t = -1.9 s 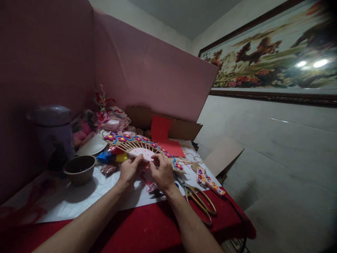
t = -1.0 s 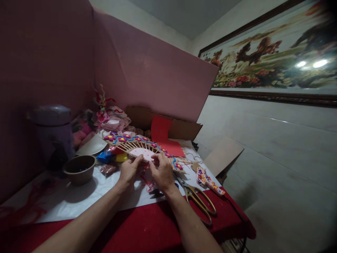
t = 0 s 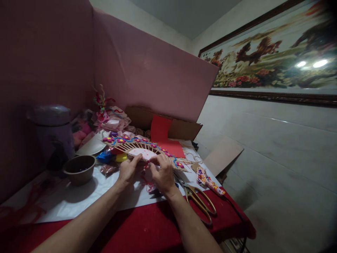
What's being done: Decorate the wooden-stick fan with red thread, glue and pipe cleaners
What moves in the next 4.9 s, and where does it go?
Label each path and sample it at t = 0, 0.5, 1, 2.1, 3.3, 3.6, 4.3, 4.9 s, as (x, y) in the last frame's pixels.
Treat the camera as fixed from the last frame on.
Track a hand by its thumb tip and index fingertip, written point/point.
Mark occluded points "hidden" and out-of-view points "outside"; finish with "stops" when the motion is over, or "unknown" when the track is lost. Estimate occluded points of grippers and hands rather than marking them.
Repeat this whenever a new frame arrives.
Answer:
left hand: (143, 155)/(144, 158) (143, 157)/(144, 161) (143, 157)/(144, 161) (144, 157)/(144, 162) (142, 157)/(144, 159) (141, 157)/(142, 158) (144, 151)/(147, 151) (145, 156)/(145, 152)
right hand: (153, 163)/(150, 163) (152, 163)/(150, 163) (150, 163)/(150, 161) (150, 164)/(151, 160) (161, 155)/(156, 163) (151, 168)/(153, 171) (161, 157)/(161, 157) (156, 162)/(155, 161)

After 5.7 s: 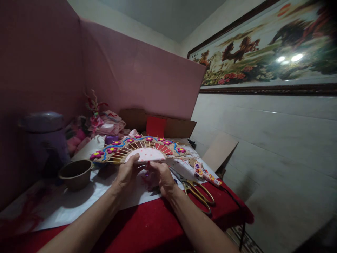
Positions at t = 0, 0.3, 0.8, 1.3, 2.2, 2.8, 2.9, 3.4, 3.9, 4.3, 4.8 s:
floral-patterned hot glue gun: (204, 174) (204, 174) (204, 174) (204, 174) (204, 171) (205, 170) (205, 166) (228, 153) (228, 150) (179, 170) (157, 184)
right hand: (150, 162)/(146, 162) (149, 163)/(147, 166) (149, 163)/(147, 168) (158, 172)/(157, 175) (207, 178)/(207, 171) (209, 176)/(207, 169) (211, 172)/(209, 168) (223, 158)/(223, 161) (227, 150)/(219, 152) (176, 179)/(176, 181) (165, 188)/(160, 180)

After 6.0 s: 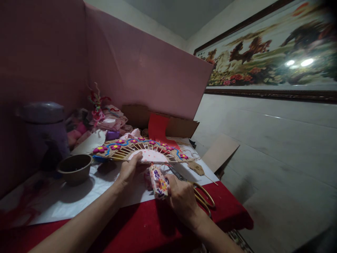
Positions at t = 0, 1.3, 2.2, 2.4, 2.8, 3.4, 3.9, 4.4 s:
floral-patterned hot glue gun: (159, 181) (164, 182) (214, 171) (206, 170) (199, 171) (205, 174) stops
right hand: (168, 184)/(164, 180) (172, 183)/(168, 179) (216, 179)/(214, 169) (210, 175)/(208, 167) (202, 169)/(201, 166) (179, 167)/(179, 170) (169, 160)/(167, 158) (181, 169)/(179, 170)

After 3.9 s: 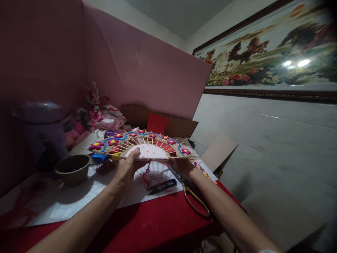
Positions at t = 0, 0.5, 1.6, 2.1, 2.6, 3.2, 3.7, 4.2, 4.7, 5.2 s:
thin wooden stick: hidden hidden (183, 205) (180, 211) (201, 181) (182, 172) (164, 166) (160, 166) stops
right hand: (168, 160)/(166, 158) (180, 169)/(178, 170) (191, 180)/(193, 188) (194, 209)/(191, 214) (196, 172)/(195, 176) (188, 175)/(182, 181) (166, 167)/(162, 168) (164, 168)/(161, 174) stops

